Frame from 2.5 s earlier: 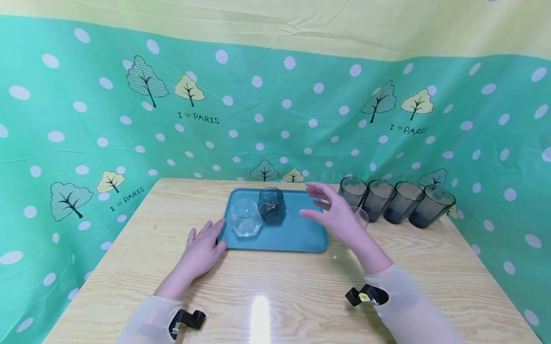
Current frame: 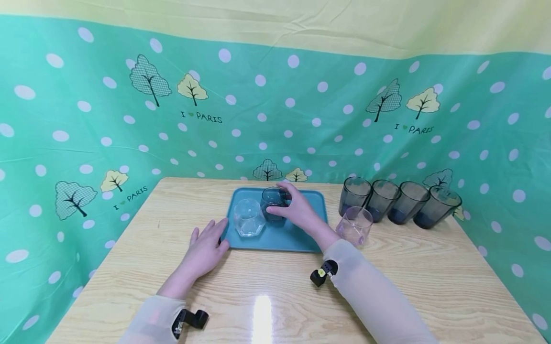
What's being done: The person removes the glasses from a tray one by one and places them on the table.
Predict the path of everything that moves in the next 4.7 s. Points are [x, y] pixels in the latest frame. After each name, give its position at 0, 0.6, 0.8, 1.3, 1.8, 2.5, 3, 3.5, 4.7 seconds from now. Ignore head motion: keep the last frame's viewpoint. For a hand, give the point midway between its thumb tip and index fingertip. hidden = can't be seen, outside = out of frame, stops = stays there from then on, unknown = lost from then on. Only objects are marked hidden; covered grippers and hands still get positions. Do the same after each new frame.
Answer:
smoky gray faceted glass: [275, 205] [274, 206] [274, 206] [274, 205] [276, 205] [283, 208] [295, 212] [312, 211] [373, 206]
right hand: [268, 196] [268, 196] [268, 196] [268, 196] [272, 195] [280, 202] [292, 207] [310, 205] [374, 199]

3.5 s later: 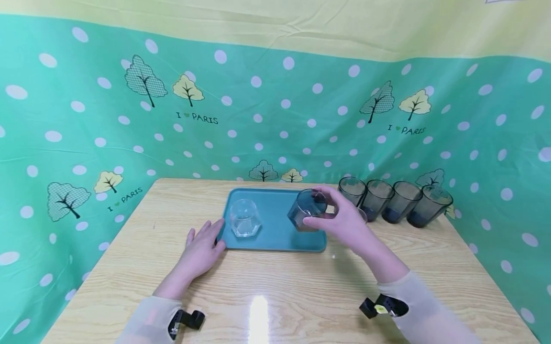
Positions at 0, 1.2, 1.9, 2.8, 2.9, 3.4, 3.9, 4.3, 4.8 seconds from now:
smoky gray faceted glass: [307, 210] [367, 207] [393, 210] [397, 221] [395, 222] [391, 226] [388, 227] stops
right hand: [306, 204] [369, 198] [393, 200] [398, 211] [397, 212] [393, 217] [389, 220] stops

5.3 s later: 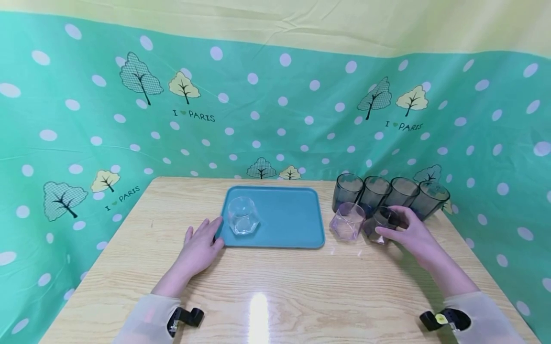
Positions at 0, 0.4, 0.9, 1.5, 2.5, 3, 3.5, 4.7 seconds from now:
right hand: [384, 218] [384, 218] [389, 209] [384, 196] [339, 187] [316, 187] [293, 189] [269, 193]

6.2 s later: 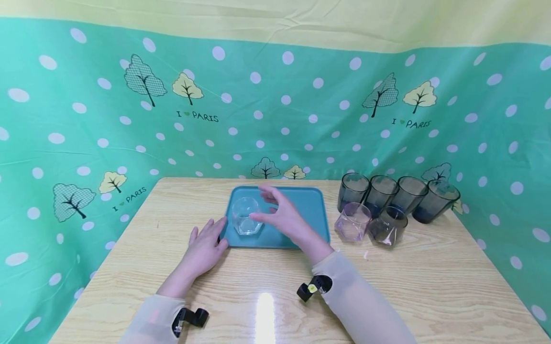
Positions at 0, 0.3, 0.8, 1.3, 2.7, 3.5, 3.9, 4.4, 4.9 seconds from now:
right hand: [251, 200] [248, 204] [245, 209] [244, 210] [243, 210] [242, 211] [244, 211] [244, 210] [250, 207]

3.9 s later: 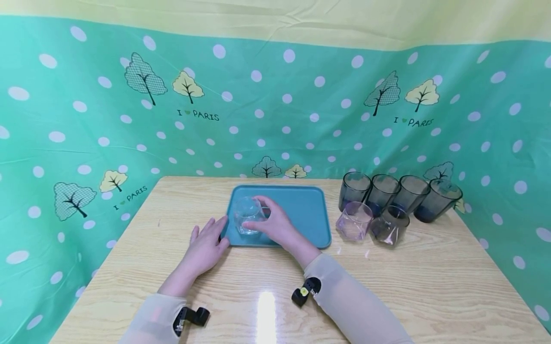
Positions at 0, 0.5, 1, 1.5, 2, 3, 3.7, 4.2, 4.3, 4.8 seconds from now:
clear faceted glass: [249, 215] [250, 215] [255, 212] [270, 207] [292, 206] [335, 201] [364, 198] [389, 194] [395, 194] [416, 195]
right hand: [245, 210] [245, 210] [250, 206] [265, 203] [289, 201] [333, 197] [368, 191] [392, 190] [397, 190] [421, 190]

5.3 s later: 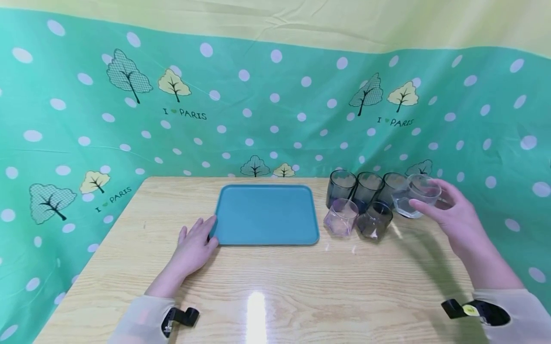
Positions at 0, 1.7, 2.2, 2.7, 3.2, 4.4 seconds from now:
clear faceted glass: [415, 196] [410, 220] [408, 222] stops
right hand: [418, 191] [414, 214] [410, 216] stops

